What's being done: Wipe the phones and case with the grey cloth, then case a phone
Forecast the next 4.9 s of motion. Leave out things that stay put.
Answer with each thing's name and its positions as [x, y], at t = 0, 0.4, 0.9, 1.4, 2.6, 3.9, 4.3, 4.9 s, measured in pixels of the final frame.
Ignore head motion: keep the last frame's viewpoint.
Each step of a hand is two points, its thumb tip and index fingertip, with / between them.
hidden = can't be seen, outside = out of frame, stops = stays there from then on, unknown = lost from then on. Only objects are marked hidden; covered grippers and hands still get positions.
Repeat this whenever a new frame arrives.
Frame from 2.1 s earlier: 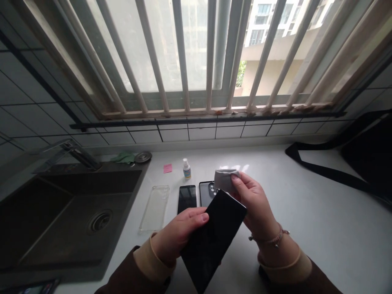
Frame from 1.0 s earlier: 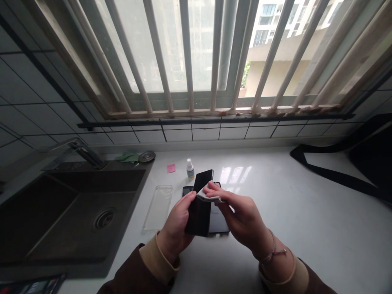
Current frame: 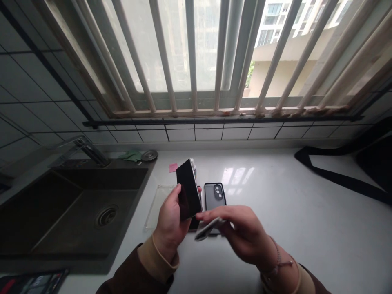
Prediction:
large grey smartphone: [189, 190] [203, 210] [212, 215] [209, 214] [208, 209] [171, 196] [174, 197] [197, 207]
grey cloth: [209, 228] [231, 185] [225, 181] [205, 201] [219, 189] [194, 227] [211, 197] [207, 204]
left hand: [182, 185]/[193, 185] [193, 191]/[221, 206] [206, 197]/[226, 212] [198, 191]/[221, 203] [199, 192]/[221, 203] [172, 184]/[176, 184] [174, 183]/[181, 186] [194, 188]/[206, 199]
right hand: [216, 225]/[203, 222] [234, 178]/[228, 177] [230, 187]/[223, 180] [217, 204]/[202, 201] [227, 197]/[219, 180] [203, 223]/[190, 217] [217, 197]/[207, 190] [213, 200]/[204, 203]

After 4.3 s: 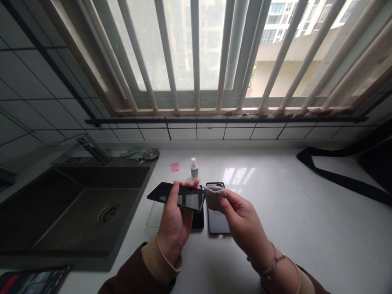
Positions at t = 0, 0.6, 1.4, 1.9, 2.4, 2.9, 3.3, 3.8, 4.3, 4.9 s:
large grey smartphone: [177, 196] [200, 206] [200, 200] [207, 207] [208, 212] [205, 207] [209, 218] [208, 215] [208, 218] [212, 217]
grey cloth: [214, 196] [211, 203] [228, 191] [235, 181] [205, 195] [235, 184] [215, 187] [209, 196] [204, 201] [214, 189]
left hand: [177, 182]/[183, 185] [197, 187]/[208, 198] [188, 184]/[207, 183] [200, 189]/[219, 193] [203, 192]/[217, 189] [198, 188]/[218, 193] [205, 194]/[226, 207] [204, 191]/[223, 197] [200, 190]/[222, 196] [201, 193]/[226, 213]
right hand: [220, 196]/[210, 189] [216, 200]/[207, 202] [230, 181]/[224, 184] [238, 176]/[231, 175] [214, 206]/[200, 195] [241, 178]/[230, 177] [223, 195]/[211, 183] [222, 203]/[205, 196] [214, 210]/[201, 202] [224, 198]/[210, 186]

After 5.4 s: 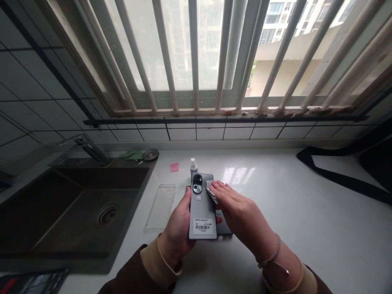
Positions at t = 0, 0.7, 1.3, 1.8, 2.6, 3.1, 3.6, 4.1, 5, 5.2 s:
large grey smartphone: [203, 206] [194, 200] [211, 218] [201, 202] [209, 219] [194, 203] [191, 198] [196, 202] stops
grey cloth: [212, 192] [221, 211] [214, 192] [196, 228] [207, 200] [193, 244] [211, 228] [231, 191] [209, 172] [210, 174]
left hand: [195, 188]/[214, 187] [185, 184]/[207, 186] [205, 195]/[226, 197] [189, 187]/[211, 188] [200, 191]/[221, 192] [181, 186]/[205, 189] [180, 185]/[200, 183] [183, 184]/[206, 185] [186, 185]/[206, 185] [187, 185]/[207, 185]
right hand: [223, 200]/[207, 190] [226, 202]/[211, 205] [224, 198]/[211, 184] [209, 226]/[191, 226] [218, 208]/[202, 196] [209, 251]/[188, 246] [219, 227]/[207, 225] [233, 184]/[228, 190] [210, 164]/[207, 168] [211, 166]/[214, 173]

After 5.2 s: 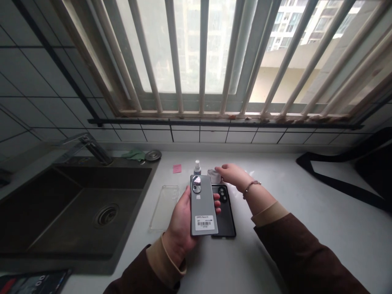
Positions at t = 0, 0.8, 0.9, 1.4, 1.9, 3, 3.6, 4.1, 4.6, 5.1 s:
large grey smartphone: [203, 205] [210, 203] [212, 204] [214, 206] [210, 206] [210, 216] [212, 221] [216, 217] [218, 217] [213, 214]
black phone case: [224, 211] [224, 211] [224, 211] [224, 211] [228, 212] [220, 196] [222, 203] [224, 205] [221, 210] [217, 210]
left hand: [193, 186]/[212, 187] [210, 195]/[201, 178] [212, 197]/[202, 178] [210, 194]/[207, 182] [208, 194]/[206, 186] [212, 199]/[207, 191] [213, 198]/[209, 212] [211, 193]/[215, 204] [210, 193]/[213, 206] [203, 190]/[211, 195]
right hand: [215, 168]/[218, 175] [212, 201]/[205, 193] [213, 198]/[207, 194] [223, 192]/[214, 201] [230, 200]/[234, 206] [222, 192]/[216, 189] [220, 195]/[215, 192] [225, 191]/[215, 192] [222, 192]/[214, 205] [225, 191]/[212, 208]

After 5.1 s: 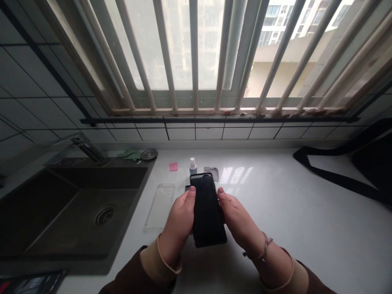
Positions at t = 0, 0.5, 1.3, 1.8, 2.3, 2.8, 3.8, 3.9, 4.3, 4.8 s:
large grey smartphone: [207, 211] [196, 200] [194, 195] [196, 197] [204, 203] [218, 220] [215, 210] [216, 210] [219, 204] [220, 204]
black phone case: [206, 207] [195, 199] [194, 195] [196, 197] [204, 203] [217, 220] [215, 210] [215, 210] [219, 204] [220, 204]
left hand: [197, 187]/[205, 192] [183, 181]/[193, 187] [181, 185]/[191, 187] unknown
right hand: [218, 188]/[206, 205] [208, 207]/[210, 230] [205, 206]/[211, 227] [194, 242]/[201, 237] [227, 188]/[210, 206] [225, 180]/[223, 203] [216, 187]/[213, 204] [216, 188]/[213, 207] [225, 186]/[222, 202] [226, 187]/[224, 201]

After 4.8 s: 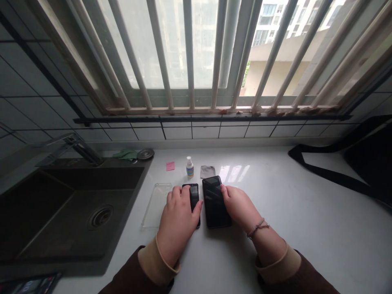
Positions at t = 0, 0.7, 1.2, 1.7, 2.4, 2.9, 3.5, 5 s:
small black-screened smartphone: [192, 203] [192, 204] [191, 200] [197, 197] [211, 183] [210, 186] [207, 194] [210, 220]
clear phone case: [156, 205] [156, 205] [156, 205] [156, 205] [160, 199] [173, 206] [197, 202] [210, 220]
left hand: [197, 200]/[191, 189] [197, 204]/[188, 188] [199, 198]/[177, 178] [202, 205]/[189, 181] [157, 192]/[158, 180] [164, 192]/[163, 184] [195, 188]/[194, 180] [199, 191]/[207, 192]
right hand: [222, 185]/[220, 199] [223, 190]/[227, 194] [203, 198]/[200, 196] [198, 200]/[195, 204] [216, 182]/[213, 182] [217, 184]/[215, 177] [211, 187]/[212, 178] [215, 186]/[220, 205]

